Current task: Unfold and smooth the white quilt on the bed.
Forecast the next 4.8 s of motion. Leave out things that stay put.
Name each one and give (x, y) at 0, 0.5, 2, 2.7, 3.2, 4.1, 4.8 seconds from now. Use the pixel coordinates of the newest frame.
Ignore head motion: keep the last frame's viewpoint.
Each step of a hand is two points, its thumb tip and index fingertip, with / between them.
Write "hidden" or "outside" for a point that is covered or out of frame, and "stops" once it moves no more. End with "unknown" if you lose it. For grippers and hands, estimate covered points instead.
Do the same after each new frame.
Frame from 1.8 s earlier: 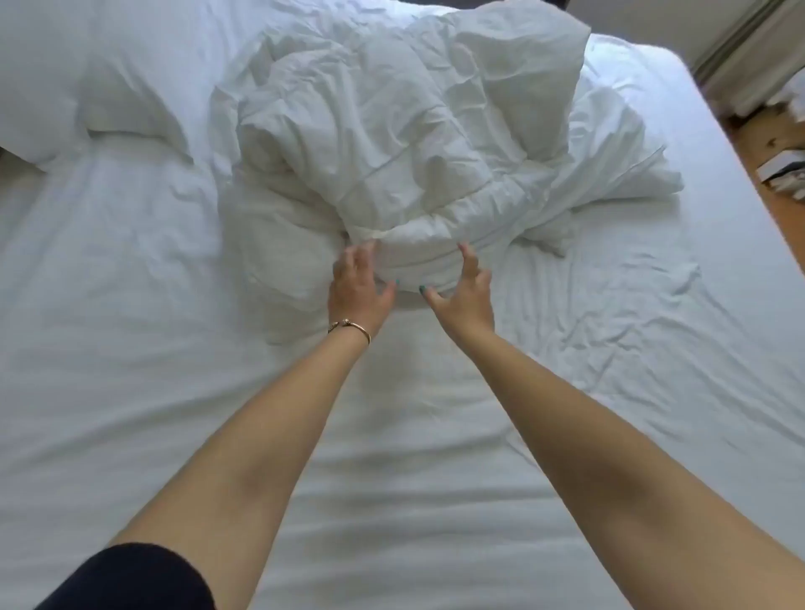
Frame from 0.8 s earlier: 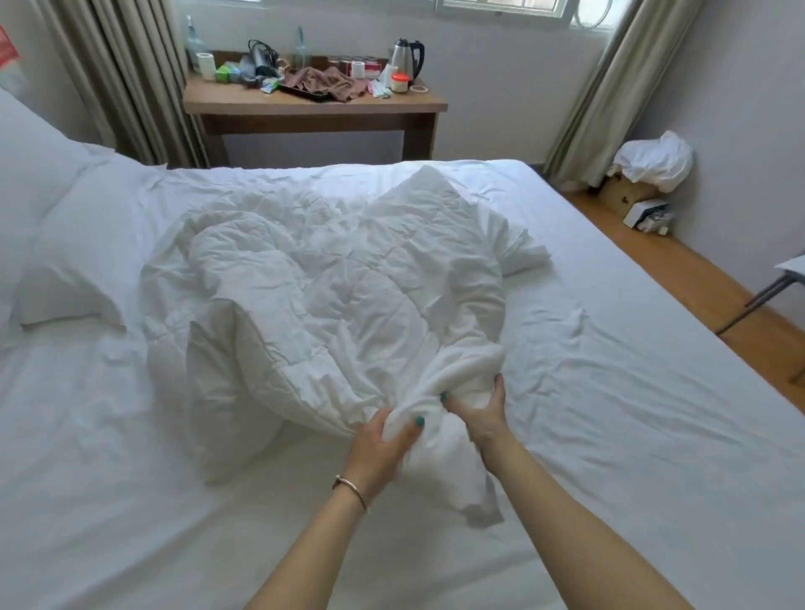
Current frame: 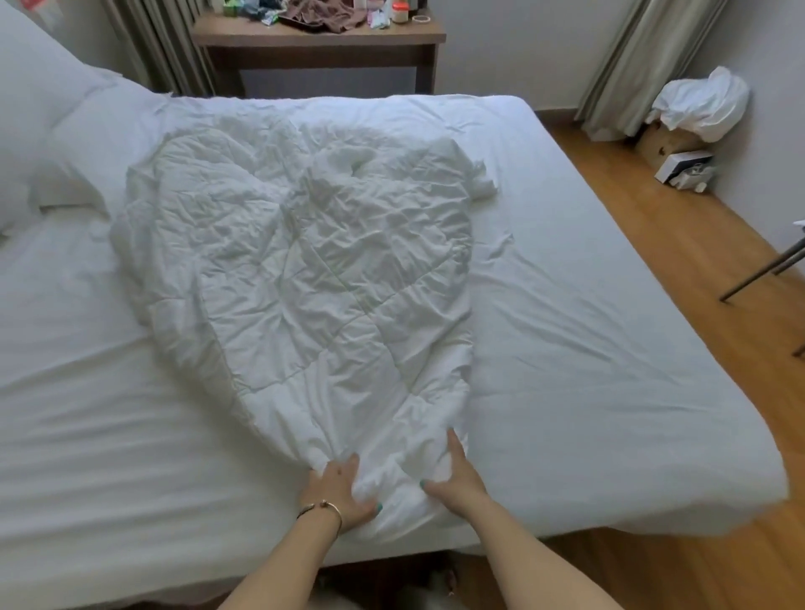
white quilt: (321, 283) (322, 286) (373, 234) (298, 205) (418, 203) (548, 280) (624, 271)
left hand: (382, 502)/(356, 455) (384, 478)/(366, 451) (403, 312)/(413, 289) (300, 288)/(297, 263) (506, 339)/(487, 307) (590, 399)/(575, 359) (615, 275)/(622, 270)
right hand: (422, 480)/(452, 428) (469, 451)/(487, 426) (464, 326)/(479, 316) (346, 261)/(386, 253) (581, 265)/(606, 236) (640, 399)/(650, 377) (690, 358)/(710, 360)

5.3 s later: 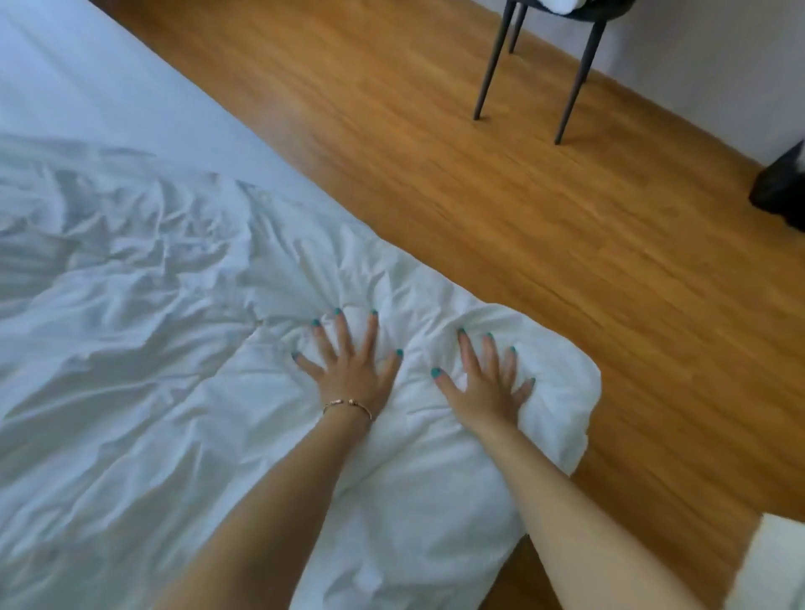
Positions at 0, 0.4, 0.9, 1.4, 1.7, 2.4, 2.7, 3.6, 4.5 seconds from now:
white quilt: (201, 365) (201, 365) (201, 365) (201, 365) (201, 365) outside outside outside outside
left hand: (398, 350)/(372, 312) (354, 400)/(347, 366) outside outside outside outside outside unknown
right hand: (435, 366)/(465, 332) (449, 376)/(471, 347) outside outside outside outside outside outside outside

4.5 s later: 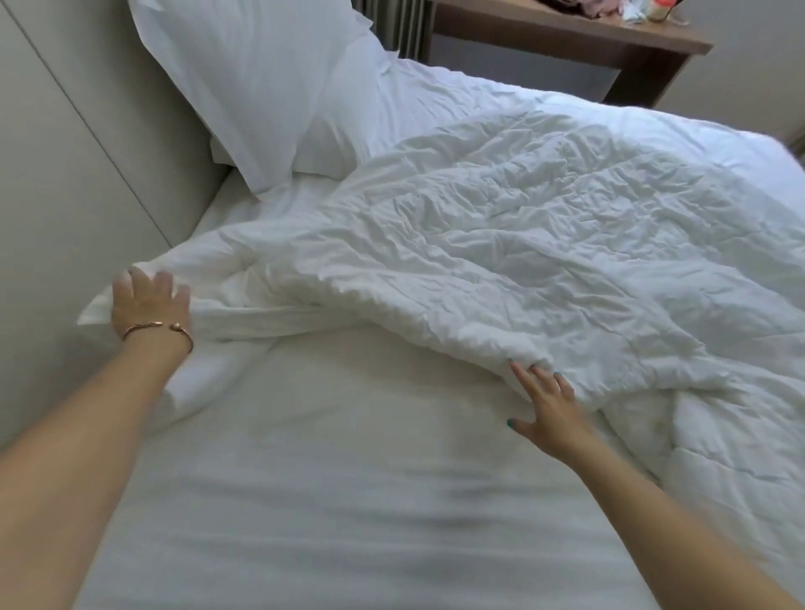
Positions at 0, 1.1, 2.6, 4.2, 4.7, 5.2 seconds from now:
white quilt: (528, 264) (652, 318) (737, 398) (599, 374) (516, 365) (430, 425)
left hand: (173, 294)/(185, 273) (726, 456)/(654, 416) outside/(725, 588) outside (460, 507)/(403, 429) outside
right hand: (507, 417)/(517, 358) outside outside (694, 470)/(692, 453) (484, 439)/(452, 377) (495, 225)/(478, 186)

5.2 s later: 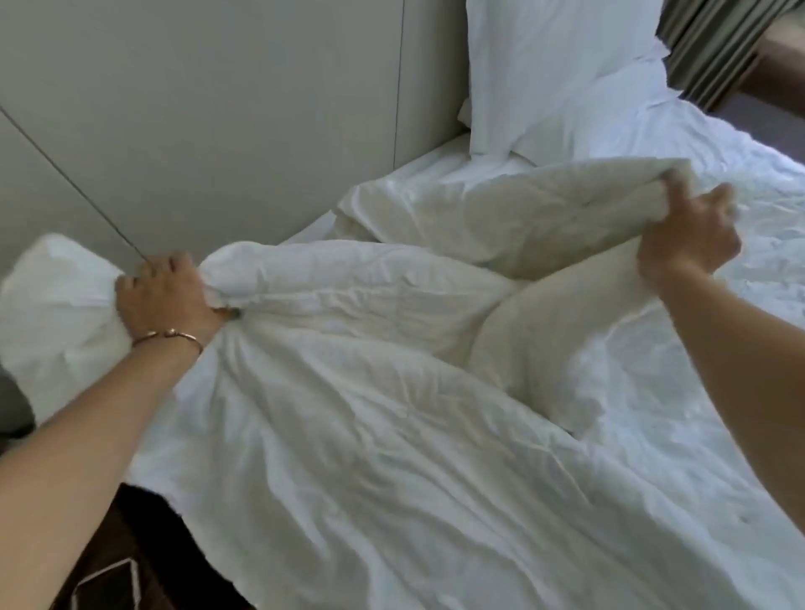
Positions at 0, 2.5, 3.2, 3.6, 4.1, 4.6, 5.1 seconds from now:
white quilt: (491, 365) (718, 169) (622, 271) (622, 271) (622, 271) (438, 361) (543, 385)
left hand: (235, 314)/(186, 275) (788, 27)/outside (486, 256)/(479, 220) (373, 351)/(357, 324) (245, 321)/(224, 311) (247, 371)/(228, 366) (288, 336)/(256, 303)
right hand: (664, 226)/(668, 184) outside (545, 263)/(557, 247) (425, 315)/(409, 301) (319, 311)/(299, 263) (356, 287)/(371, 255) (286, 275)/(292, 259)

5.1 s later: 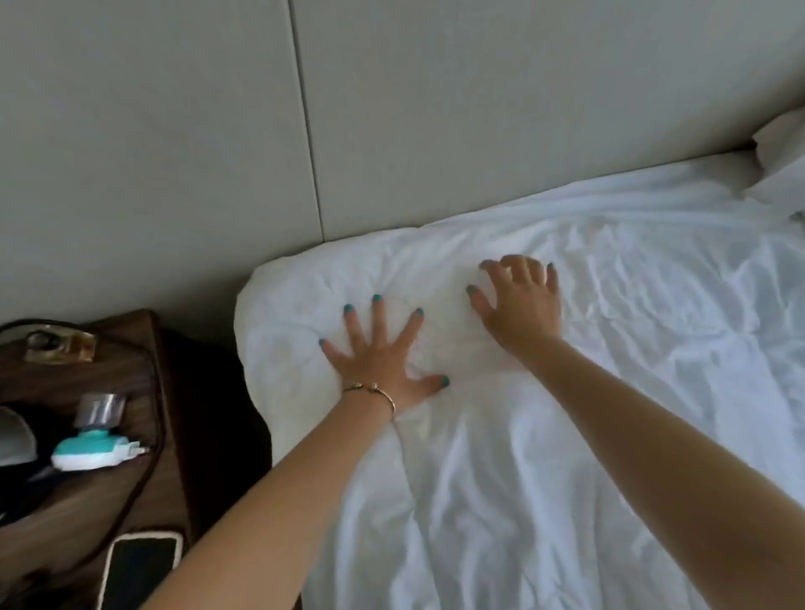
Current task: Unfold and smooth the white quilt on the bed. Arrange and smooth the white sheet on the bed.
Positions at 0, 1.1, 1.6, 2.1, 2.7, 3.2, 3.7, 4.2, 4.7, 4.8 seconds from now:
white quilt: (579, 415) (579, 415) outside (597, 493) (597, 493) outside outside outside outside outside
left hand: (449, 374)/(422, 306) outside outside outside outside outside outside outside outside outside
right hand: (475, 288)/(486, 264) outside outside outside outside outside outside outside unknown

